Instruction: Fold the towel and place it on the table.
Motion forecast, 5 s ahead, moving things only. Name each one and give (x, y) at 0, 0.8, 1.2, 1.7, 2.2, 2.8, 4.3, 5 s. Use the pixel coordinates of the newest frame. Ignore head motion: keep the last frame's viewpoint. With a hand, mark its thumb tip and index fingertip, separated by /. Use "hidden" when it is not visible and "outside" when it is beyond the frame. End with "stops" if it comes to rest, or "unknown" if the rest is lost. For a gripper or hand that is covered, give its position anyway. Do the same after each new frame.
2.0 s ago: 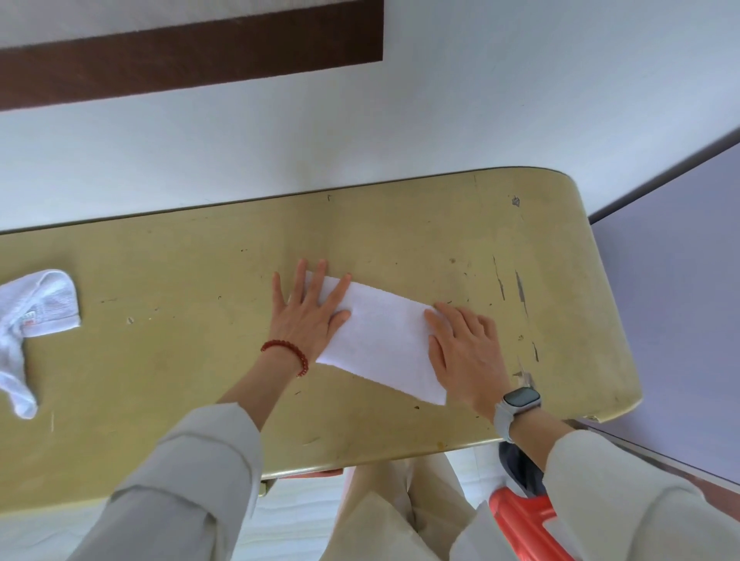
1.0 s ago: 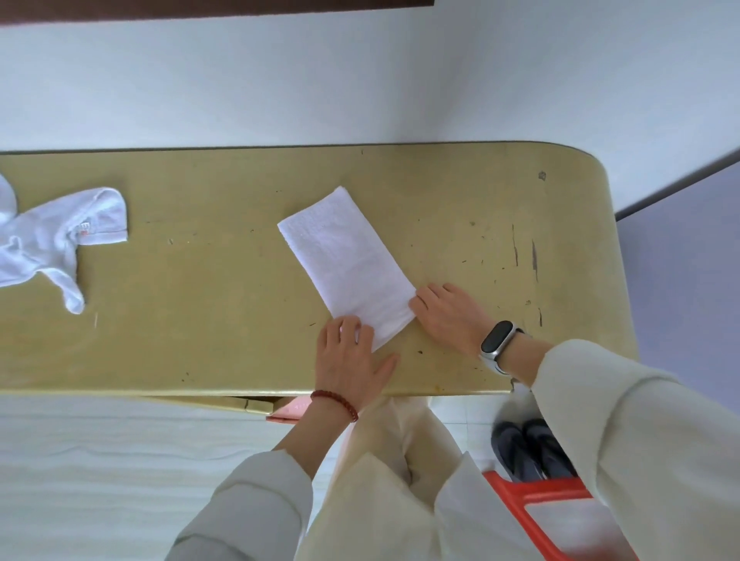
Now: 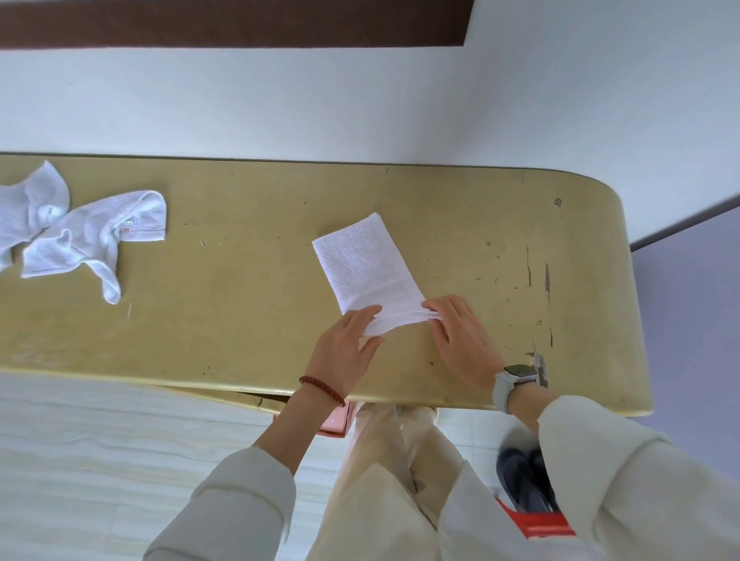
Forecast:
small white towel: (372, 278) (376, 286) (374, 277) (371, 273) (371, 276) (374, 275) outside hidden
left hand: (380, 331)/(382, 308) (342, 283)/(344, 301) (336, 252)/(339, 265) (330, 249)/(326, 261) (360, 288)/(347, 266) (334, 273)/(335, 273) outside unknown
right hand: (436, 318)/(427, 308) (413, 279)/(413, 280) (408, 247)/(410, 252) (401, 240)/(413, 246) (389, 282)/(388, 258) (415, 258)/(420, 260) outside unknown

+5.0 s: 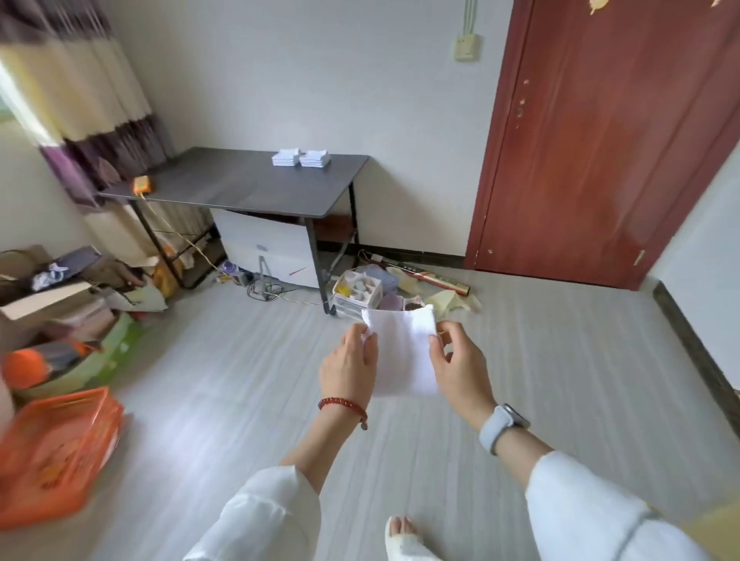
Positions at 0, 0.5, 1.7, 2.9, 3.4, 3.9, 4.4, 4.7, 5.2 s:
small white towel: (402, 350) (284, 212) (275, 139) (286, 150) (283, 147) (277, 137) hidden hidden hidden
left hand: (367, 330)/(361, 328) (262, 208)/(262, 213) (268, 137)/(269, 140) (283, 152)/(286, 153) (282, 152)/(282, 148) (276, 147)/(279, 147) (347, 168)/(355, 172) (395, 198)/(405, 203) (588, 262)/(599, 273)
right hand: (432, 335)/(432, 332) (307, 209)/(307, 207) (288, 138)/(288, 140) (293, 157)/(297, 153) (290, 149)/(295, 145) (295, 146)/(296, 147) (354, 182)/(355, 185) (392, 227)/(399, 230) (584, 311)/(584, 308)

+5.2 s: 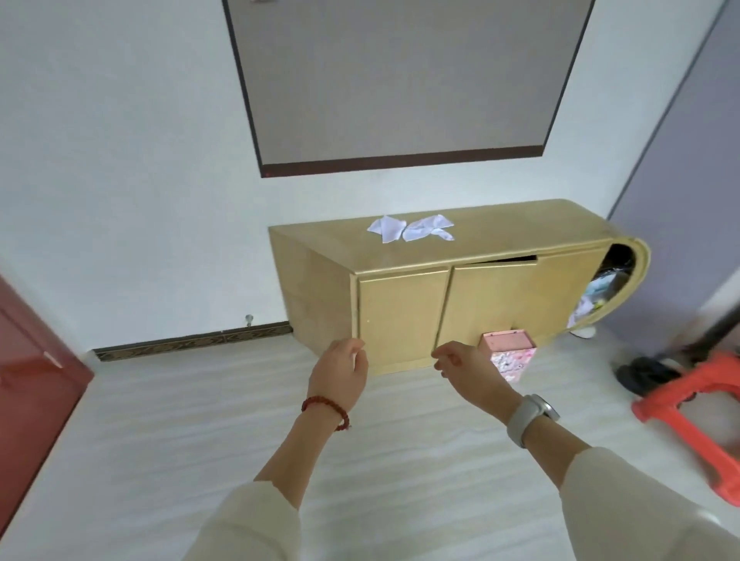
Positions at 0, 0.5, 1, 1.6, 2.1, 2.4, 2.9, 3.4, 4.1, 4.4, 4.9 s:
small white towel: (428, 228) (428, 228) (428, 228) (425, 221) (461, 205) (500, 195) (518, 176) (511, 162) (495, 221) (493, 225) (490, 231)
left hand: (359, 350)/(363, 344) (441, 243)/(442, 244) (428, 229)/(429, 229) (428, 223)/(429, 224) (455, 208)/(455, 194) (499, 195)/(498, 196) (501, 172)/(499, 175) (480, 164)/(481, 166) (469, 224)/(470, 222) (465, 218)/(465, 217) (463, 221)/(463, 223)
right hand: (443, 357)/(428, 359) (495, 252)/(485, 255) (470, 234)/(464, 236) (446, 228)/(444, 228) (482, 201)/(478, 205) (512, 185)/(508, 181) (540, 158)/(536, 162) (540, 165)/(533, 165) (525, 223)/(520, 223) (521, 218)/(516, 219) (518, 224)/(514, 226)

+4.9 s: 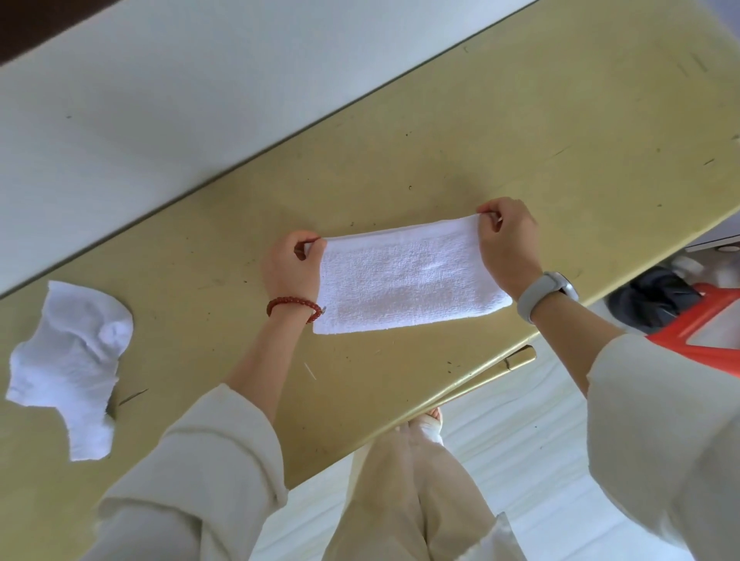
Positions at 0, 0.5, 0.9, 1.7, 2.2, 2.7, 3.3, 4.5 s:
small white towel: (405, 276) (405, 273) (406, 271) (401, 274) (399, 272) (405, 267) (356, 294) (346, 298)
left hand: (318, 239)/(320, 239) (310, 237)/(312, 228) (313, 234)/(315, 227) (363, 235)/(366, 229) (358, 228)/(364, 233) (366, 243)/(367, 234) (313, 281)/(314, 251) (370, 367)/(378, 348)
right hand: (491, 214)/(480, 209) (494, 213)/(483, 208) (496, 214)/(485, 211) (414, 233)/(409, 233) (411, 216)/(411, 228) (434, 219)/(421, 214) (444, 335)/(429, 322) (450, 336)/(433, 330)

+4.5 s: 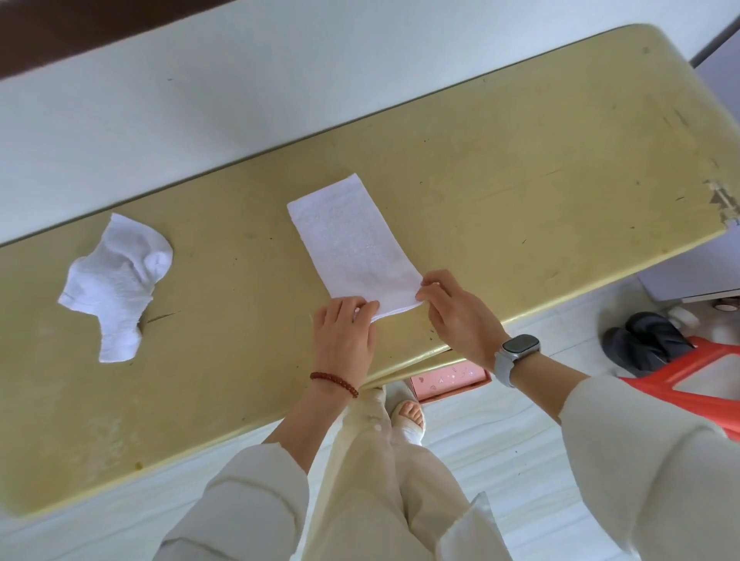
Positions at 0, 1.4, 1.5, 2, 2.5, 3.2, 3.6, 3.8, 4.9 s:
small white towel: (354, 249) (356, 251) (355, 250) (352, 247) (353, 252) (353, 254) (355, 251) (357, 253) (263, 399)
left hand: (364, 321)/(373, 307) (317, 217)/(316, 231) (317, 216)/(314, 230) (311, 232)/(302, 230) (322, 266)/(311, 253) (343, 265)/(325, 227) (309, 242)/(299, 229) (312, 238)/(311, 243) (179, 413)/(179, 426)
right hand: (435, 302)/(422, 297) (391, 212)/(393, 218) (391, 211)/(392, 218) (390, 215)/(391, 203) (347, 258)/(340, 233) (361, 254)/(362, 227) (391, 228)/(394, 220) (394, 235)/(395, 244) (302, 335)/(292, 340)

